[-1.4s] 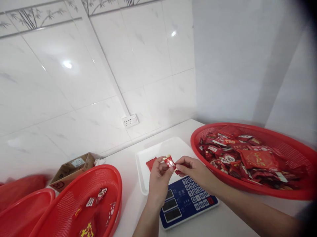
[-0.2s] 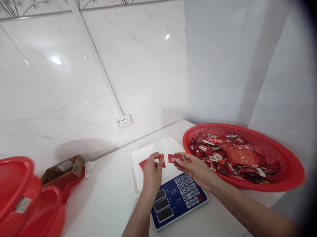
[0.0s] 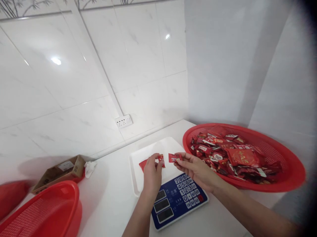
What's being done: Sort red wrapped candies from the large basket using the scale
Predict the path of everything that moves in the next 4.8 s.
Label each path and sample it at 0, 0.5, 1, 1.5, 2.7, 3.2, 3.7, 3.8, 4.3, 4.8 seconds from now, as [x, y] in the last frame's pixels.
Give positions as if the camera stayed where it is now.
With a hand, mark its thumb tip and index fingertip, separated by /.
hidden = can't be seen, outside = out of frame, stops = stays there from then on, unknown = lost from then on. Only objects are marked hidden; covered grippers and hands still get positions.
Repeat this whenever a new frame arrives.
small red candy with gold edge: [161, 160] [160, 165] stops
small red candy with white lettering: [174, 158] [173, 162] [169, 164] stops
red candy with white and orange label: hidden hidden hidden hidden [174, 168] [171, 183] [170, 181] [171, 174] [174, 157] [174, 157]
dark red candy with white heart: hidden hidden hidden hidden [158, 177] [163, 177] [163, 175] [159, 172] [163, 188] [172, 193]
left hand: [161, 161]/[161, 155] [158, 165]/[158, 155] [154, 177]/[149, 170] [161, 191]/[157, 183] [155, 180]/[151, 170] [163, 180]/[169, 182] [163, 180]/[168, 185] [159, 179]/[162, 178] [160, 192]/[161, 190] [162, 188]/[161, 183]
right hand: [177, 159]/[176, 155] [173, 168]/[171, 152] [213, 162]/[203, 155] [209, 151]/[206, 151] [172, 172]/[167, 171] [174, 184]/[163, 183] [172, 180]/[176, 184] [174, 173]/[177, 178] [172, 172]/[167, 170] [170, 192]/[170, 191]

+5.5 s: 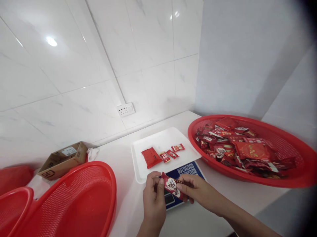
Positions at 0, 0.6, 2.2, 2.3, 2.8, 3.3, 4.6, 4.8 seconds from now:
dark red candy with white heart: [171, 185] [166, 171] [162, 167] stops
handful of red wrapped candies: hidden hidden hidden [219, 131] [178, 179] [174, 182] [167, 207] outside
left hand: [162, 178]/[161, 176] [164, 178]/[162, 170] [187, 192]/[187, 185] [189, 188]/[187, 178] [174, 177]/[169, 169] [166, 177]/[164, 169] [161, 205]/[163, 199] outside/[173, 231]
right hand: [174, 184]/[179, 192] [173, 172]/[172, 180] [216, 128]/[214, 128] [209, 132]/[206, 133] [181, 173]/[172, 163] [184, 165]/[176, 164] [176, 151]/[175, 149] [185, 185]/[184, 182]

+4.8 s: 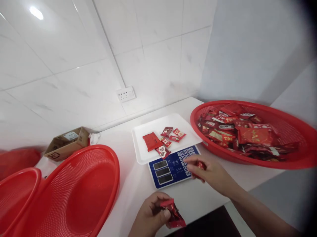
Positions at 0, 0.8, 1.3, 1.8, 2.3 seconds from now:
handful of red wrapped candies: [172, 213] [191, 231] [193, 208] [198, 204] [198, 201]
plain red square packet: [152, 141] [152, 141] [152, 141] [152, 141] [145, 138]
left hand: [170, 211]/[171, 203] outside/[185, 220] [179, 226]/[176, 212] [176, 170]/[163, 140] [164, 150]/[158, 142]
right hand: [185, 166]/[183, 163] [187, 221]/[189, 221] [187, 194]/[195, 205] [193, 190]/[196, 197] [193, 185]/[198, 195]

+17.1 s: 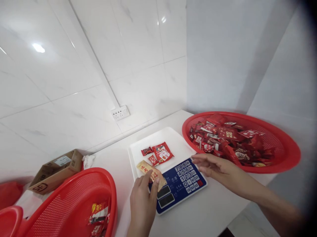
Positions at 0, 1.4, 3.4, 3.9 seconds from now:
long gold snack packet: [151, 174] [148, 165] stops
right hand: [198, 166]/[190, 157] [220, 143]/[213, 144] unknown

